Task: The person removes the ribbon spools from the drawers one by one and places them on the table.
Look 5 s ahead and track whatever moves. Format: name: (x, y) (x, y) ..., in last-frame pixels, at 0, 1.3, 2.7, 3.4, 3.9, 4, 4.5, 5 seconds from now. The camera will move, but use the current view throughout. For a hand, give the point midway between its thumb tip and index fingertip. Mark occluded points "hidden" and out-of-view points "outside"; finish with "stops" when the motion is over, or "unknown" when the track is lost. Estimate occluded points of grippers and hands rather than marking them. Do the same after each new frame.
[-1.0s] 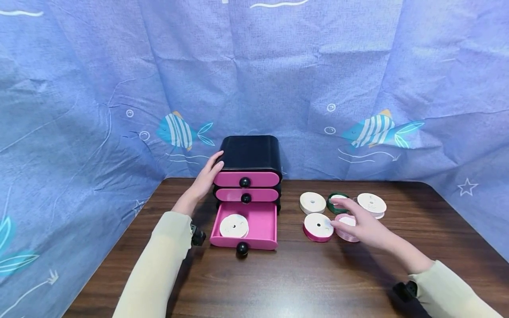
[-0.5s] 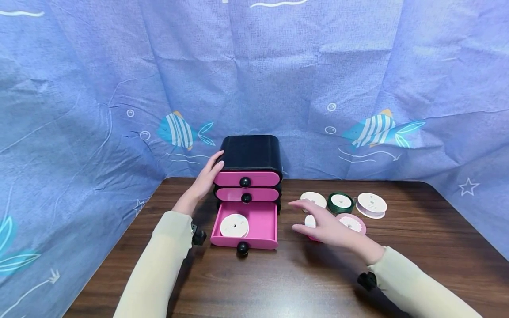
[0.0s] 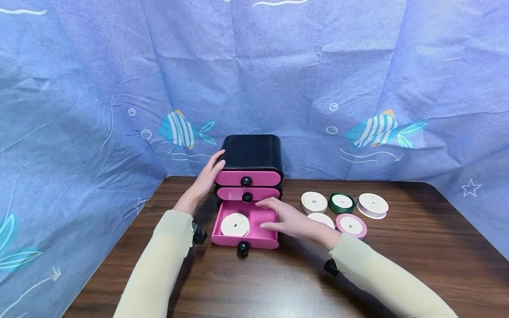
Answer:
white ribbon spool: (235, 225) (234, 225) (243, 222) (276, 217) (312, 215) (319, 215) (357, 217) (386, 221)
right hand: (258, 218) (231, 225) (242, 224) (275, 219) (311, 217) (319, 217) (358, 220) (386, 223)

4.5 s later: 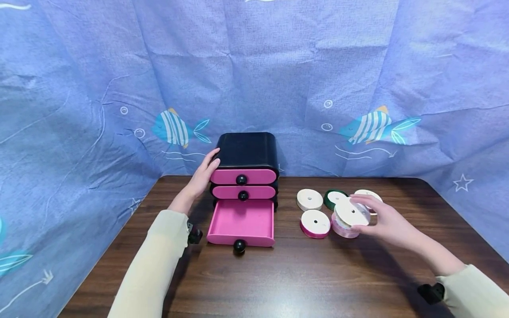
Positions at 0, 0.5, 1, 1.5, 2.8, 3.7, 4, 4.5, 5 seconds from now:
white ribbon spool: (352, 214) (381, 217) (385, 223) (381, 225) stops
right hand: (353, 217) (381, 219) (386, 225) (381, 228) (356, 214) (269, 249) (253, 257) (240, 259) (236, 251)

